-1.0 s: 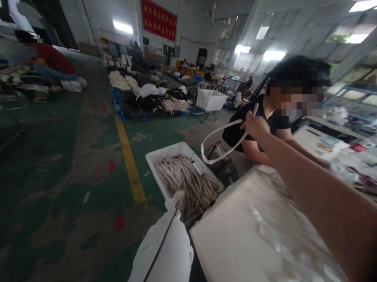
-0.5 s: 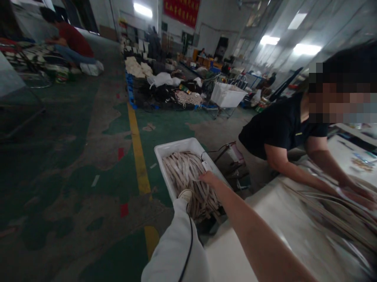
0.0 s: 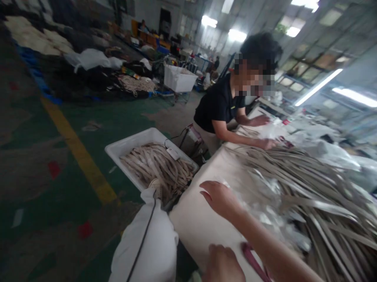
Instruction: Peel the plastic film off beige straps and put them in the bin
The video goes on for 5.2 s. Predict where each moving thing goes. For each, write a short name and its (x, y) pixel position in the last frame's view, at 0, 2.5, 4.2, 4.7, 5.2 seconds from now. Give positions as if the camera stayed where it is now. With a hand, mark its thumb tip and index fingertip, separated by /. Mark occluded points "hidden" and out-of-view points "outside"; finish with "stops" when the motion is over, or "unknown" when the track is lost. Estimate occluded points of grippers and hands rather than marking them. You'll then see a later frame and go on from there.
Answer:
right hand: (204, 192)/(200, 190) (274, 261)/(273, 230) unknown

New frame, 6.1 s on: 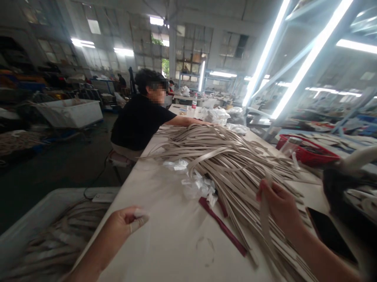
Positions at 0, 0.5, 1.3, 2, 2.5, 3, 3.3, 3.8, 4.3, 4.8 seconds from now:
beige strap: (263, 192) (198, 174) (210, 192) (207, 201) (195, 221) (188, 231) (180, 256) (198, 207) (238, 194) (210, 213)
left hand: (153, 218)/(147, 222) (163, 242)/(161, 238) (167, 244)/(162, 241) (172, 247)/(167, 255) (175, 241)/(176, 255) (180, 262)/(181, 266) (175, 251)/(176, 254) (167, 250)/(169, 250) (169, 274)/outside (196, 245)/(189, 241)
right hand: (259, 185)/(261, 195) (205, 161)/(200, 168) (185, 197)/(180, 199) (189, 203)/(179, 211) (180, 217)/(169, 222) (187, 209)/(170, 214) (181, 228)/(163, 230) (209, 195)/(208, 193) (252, 171)/(246, 174) (201, 212)/(193, 216)

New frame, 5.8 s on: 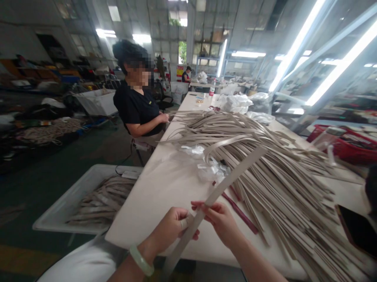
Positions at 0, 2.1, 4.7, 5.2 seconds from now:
beige strap: (206, 205) (185, 201) (106, 198) hidden
clear plastic film strip: hidden (179, 215) (147, 162) hidden
left hand: (199, 218)/(196, 229) (184, 187)/(182, 189) (108, 199)/(119, 193) unknown
right hand: (206, 199)/(200, 196) (180, 225)/(174, 224) (96, 201)/(101, 198) (115, 207)/(117, 202)

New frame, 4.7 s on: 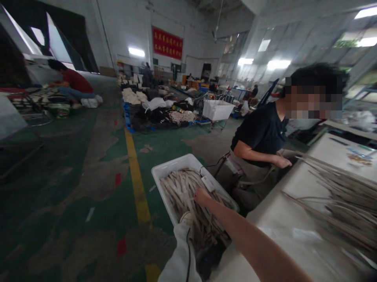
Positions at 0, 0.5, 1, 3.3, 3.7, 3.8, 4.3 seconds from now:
clear plastic film strip: (300, 237) hidden hidden outside outside outside outside
right hand: (191, 196)/(194, 195) (211, 231)/(213, 225) unknown

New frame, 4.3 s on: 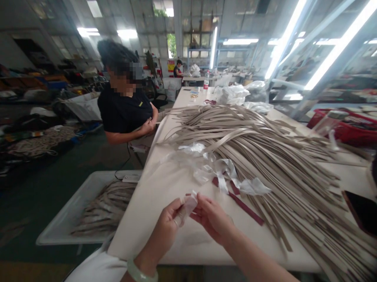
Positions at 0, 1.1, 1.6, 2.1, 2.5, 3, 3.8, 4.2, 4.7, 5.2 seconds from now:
beige strap: (230, 136) (230, 136) (230, 136) (228, 137) (238, 140) (236, 163) (231, 169) (229, 183) (221, 195) (221, 201)
clear plastic film strip: (190, 204) (218, 170) (198, 173) (198, 173) (198, 173) (198, 173) (198, 173) hidden hidden hidden
right hand: (197, 194)/(188, 199) (222, 165)/(223, 159) unknown

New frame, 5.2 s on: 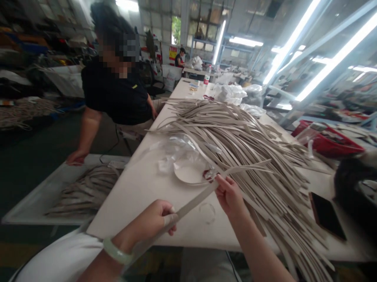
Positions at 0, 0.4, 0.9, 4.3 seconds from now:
beige strap: (206, 192) (210, 206) (205, 194) (172, 205)
left hand: (182, 218)/(177, 227) (182, 224)/(176, 231) (179, 220)/(175, 227) (163, 178)/(164, 187)
right hand: (215, 177)/(218, 184) (216, 182)/(213, 182) (214, 174)/(214, 172) (153, 215)/(152, 212)

